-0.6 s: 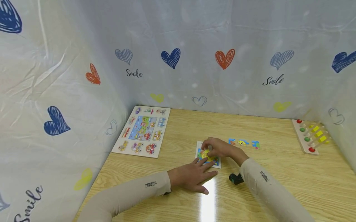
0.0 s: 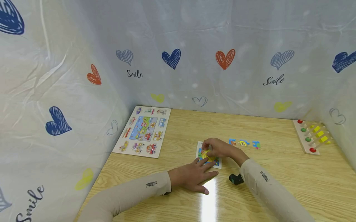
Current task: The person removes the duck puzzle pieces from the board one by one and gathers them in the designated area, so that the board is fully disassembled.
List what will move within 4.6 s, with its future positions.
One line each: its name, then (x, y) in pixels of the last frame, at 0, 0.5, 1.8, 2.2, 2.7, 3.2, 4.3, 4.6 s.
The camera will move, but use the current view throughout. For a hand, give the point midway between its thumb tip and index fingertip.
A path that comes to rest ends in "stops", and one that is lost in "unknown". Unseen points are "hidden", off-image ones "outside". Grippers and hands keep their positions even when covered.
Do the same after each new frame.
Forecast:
blue, green and orange puzzle piece: (202, 152) (202, 152) (206, 148) (212, 147) (224, 150) (231, 153) stops
right hand: (204, 154) (203, 153) (206, 150) (211, 147) (223, 149) (232, 151) stops

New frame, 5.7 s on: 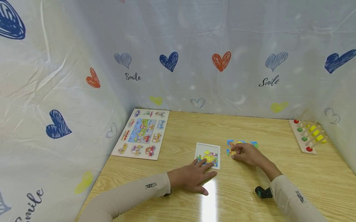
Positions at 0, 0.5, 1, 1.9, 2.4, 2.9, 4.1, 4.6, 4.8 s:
right hand: (231, 154) (230, 154) (223, 151) (208, 153) (209, 154) (209, 154) (206, 153) (206, 151) (209, 149)

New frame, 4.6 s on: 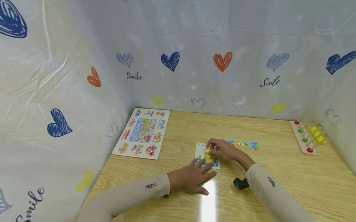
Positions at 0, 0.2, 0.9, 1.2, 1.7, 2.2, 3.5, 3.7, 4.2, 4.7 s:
yellow puzzle piece: (208, 152) (212, 151) (220, 152) (226, 152) (236, 154) (243, 154) stops
right hand: (207, 152) (209, 149) (219, 149) (224, 149) (235, 151) (241, 150) (243, 157) stops

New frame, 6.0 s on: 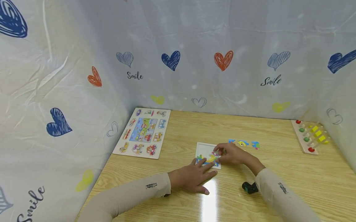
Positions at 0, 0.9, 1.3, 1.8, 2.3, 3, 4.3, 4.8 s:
pink and yellow puzzle piece: (215, 155) (215, 155) (214, 154) (214, 153) (214, 154) (214, 154) (229, 150) (242, 152)
right hand: (215, 157) (214, 157) (213, 157) (213, 156) (212, 156) (213, 156) (227, 150) (238, 152)

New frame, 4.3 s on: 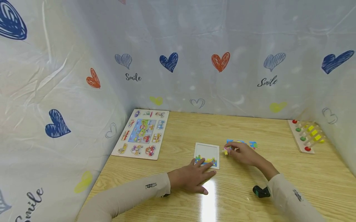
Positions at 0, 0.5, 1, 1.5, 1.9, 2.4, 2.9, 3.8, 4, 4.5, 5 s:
pink and yellow puzzle piece: (228, 150) (240, 152) (249, 154) (254, 155) (256, 155) (257, 155) (256, 156) hidden hidden (256, 155) (256, 155)
right hand: (225, 150) (236, 152) (244, 154) (252, 154) (254, 156) (255, 157) (257, 158) (243, 156) (235, 157) (219, 158) (215, 156)

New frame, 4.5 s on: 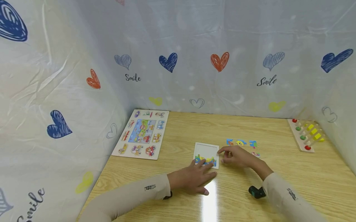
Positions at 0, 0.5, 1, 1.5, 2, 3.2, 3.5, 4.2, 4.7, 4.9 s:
right hand: (219, 158) (215, 156) (215, 155) (213, 155) (201, 156) stops

